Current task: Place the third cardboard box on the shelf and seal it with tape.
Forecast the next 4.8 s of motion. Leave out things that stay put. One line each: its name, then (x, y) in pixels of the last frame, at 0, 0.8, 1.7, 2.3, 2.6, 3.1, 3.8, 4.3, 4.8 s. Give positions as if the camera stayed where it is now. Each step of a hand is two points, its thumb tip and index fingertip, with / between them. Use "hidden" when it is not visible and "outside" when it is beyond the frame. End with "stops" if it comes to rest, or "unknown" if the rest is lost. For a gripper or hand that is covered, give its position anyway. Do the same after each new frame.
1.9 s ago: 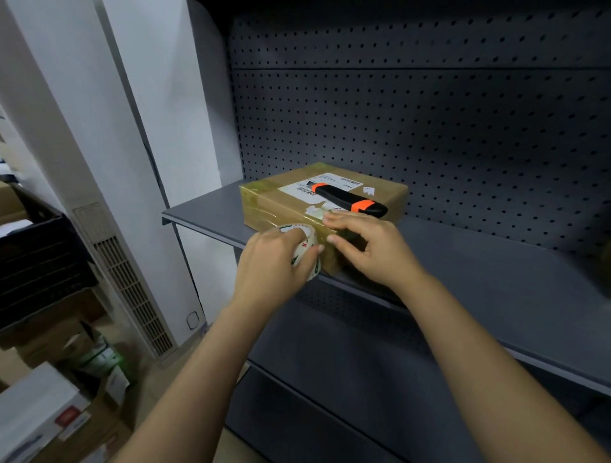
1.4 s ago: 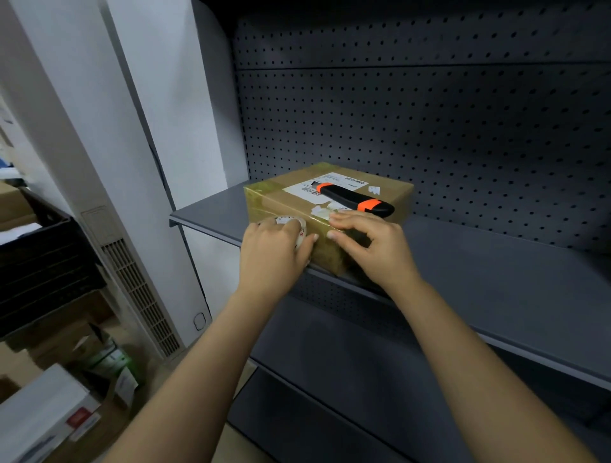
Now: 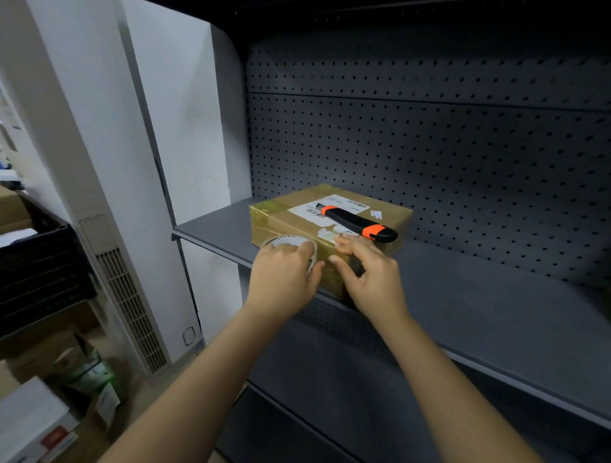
black and orange utility knife: (356, 222) (344, 215) (377, 261) (350, 299) (378, 286) (346, 214) (345, 220) stops
roll of clear packing tape: (290, 256) (295, 255) (295, 261) (294, 260) (295, 260) (292, 259) (252, 257) (266, 268) (255, 273)
left hand: (317, 268)/(305, 263) (317, 264)/(312, 247) (315, 259)/(304, 255) (314, 257)/(309, 250) (313, 255)/(307, 250) (307, 264)/(296, 257) (258, 237)/(253, 236) (272, 245)/(274, 242) (262, 250)/(266, 248)
right hand: (333, 257)/(337, 248) (355, 212)/(358, 198) (354, 264)/(360, 273) (332, 301)/(343, 310) (360, 288)/(366, 307) (335, 216)/(342, 201) (321, 248)/(321, 231) (309, 271)/(319, 230) (288, 260)/(298, 225)

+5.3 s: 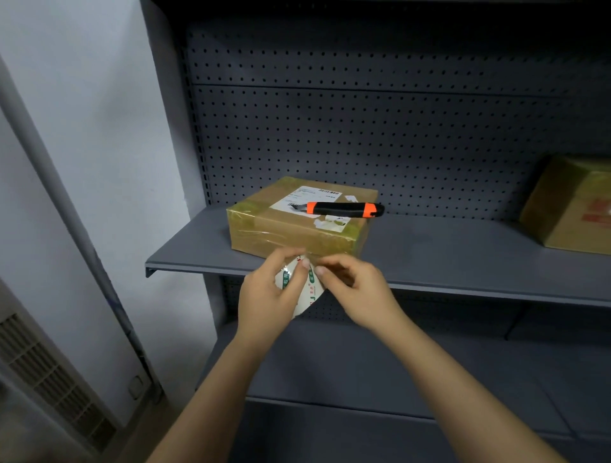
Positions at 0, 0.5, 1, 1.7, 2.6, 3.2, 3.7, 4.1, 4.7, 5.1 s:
roll of clear packing tape: (300, 284) (308, 288) (323, 288) (346, 292) (362, 298) (414, 290) (469, 248) (456, 246) stops
left hand: (303, 261)/(306, 255) (315, 267)/(314, 255) (330, 272)/(318, 257) (350, 267)/(347, 262) (369, 277)/(365, 270) (433, 285)/(415, 271) (490, 253)/(483, 244) (486, 250)/(471, 240) (342, 242)/(335, 236) (333, 246)/(327, 227)
right hand: (318, 269)/(313, 264) (326, 270)/(327, 276) (341, 269)/(342, 275) (368, 273)/(381, 254) (382, 277)/(378, 266) (444, 268)/(442, 271) (502, 239)/(500, 230) (486, 242)/(486, 237) (382, 233)/(376, 231) (340, 253)/(340, 227)

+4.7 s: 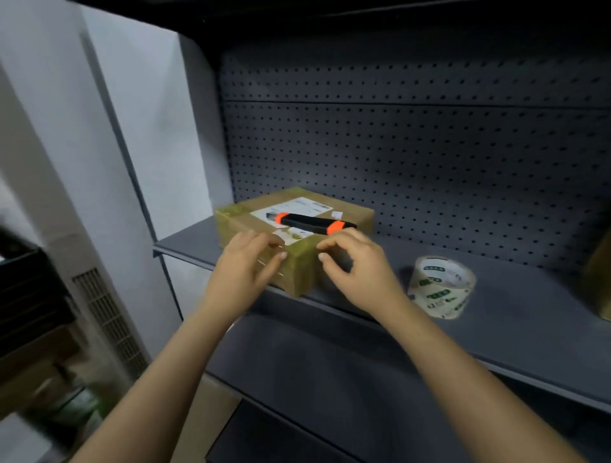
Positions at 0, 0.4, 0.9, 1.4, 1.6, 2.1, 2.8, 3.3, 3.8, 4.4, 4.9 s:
black and orange utility knife: (311, 223) (311, 223) (311, 223) (311, 223) (311, 223) (311, 223) (361, 235) (399, 279) (398, 280) (411, 268) (412, 271)
left hand: (282, 255)/(279, 248) (279, 258)/(284, 239) (273, 245)/(285, 233) (265, 264)/(249, 227) (264, 268)/(238, 237) (261, 265)/(243, 238) (289, 263)/(285, 249) stops
right hand: (324, 254)/(320, 250) (285, 266)/(293, 241) (291, 275)/(292, 241) (277, 270)/(277, 244) (273, 267)/(272, 244) (281, 243)/(272, 233) (363, 241)/(367, 234) (389, 284)/(397, 304) (380, 278)/(402, 300) (397, 270)/(417, 288) (398, 274)/(407, 294)

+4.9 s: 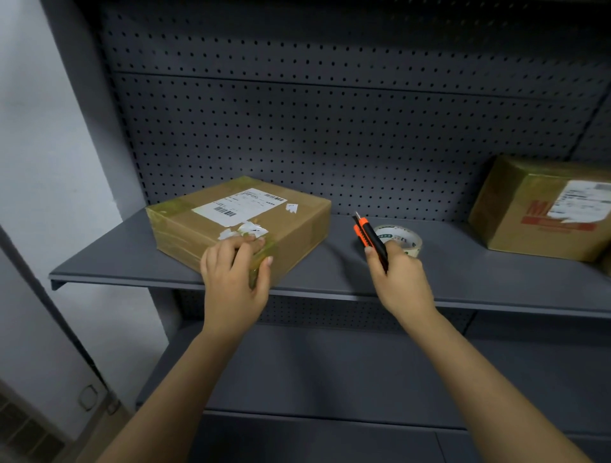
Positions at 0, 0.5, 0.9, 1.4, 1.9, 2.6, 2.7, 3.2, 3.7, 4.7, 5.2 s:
black and orange utility knife: (373, 242) (367, 244) (353, 252) (371, 270) stops
left hand: (264, 259)/(257, 246) (264, 259)/(257, 246) (265, 258)/(257, 246) (229, 263)/(205, 228) (199, 272)/(170, 250) (195, 290)/(176, 273) (195, 292)/(178, 273) (186, 280)/(166, 250) (193, 292)/(176, 269) (186, 252)/(180, 229) (187, 274)/(169, 254)
right hand: (369, 246)/(378, 262) (367, 251)/(375, 257) (359, 262)/(366, 259) (313, 259)/(312, 246) (210, 256)/(193, 239) (204, 277)/(195, 239) (201, 274)/(193, 240) (194, 269)/(194, 240) (206, 258)/(199, 233) (221, 251)/(210, 231) (219, 245)/(206, 233)

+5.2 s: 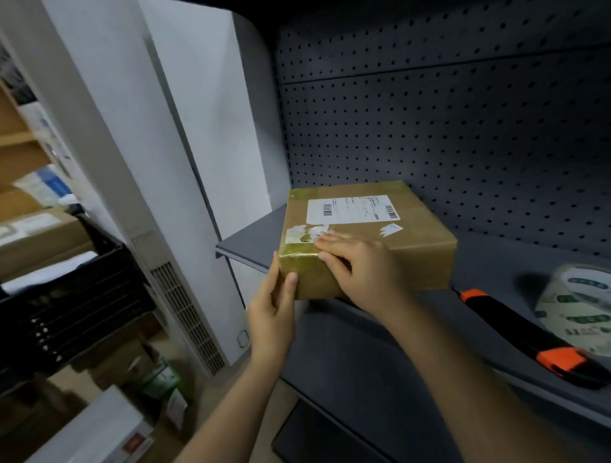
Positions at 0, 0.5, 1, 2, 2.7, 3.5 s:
flat cardboard box with white label and torn stickers: (363, 232) (363, 232) (357, 234) outside hidden hidden
left hand: (291, 274)/(281, 251) (296, 269)/(279, 260) (292, 235)/(289, 227) (509, 333)/(486, 240) unknown
right hand: (322, 252)/(314, 238) (325, 248)/(318, 235) (411, 235)/(460, 215) unknown

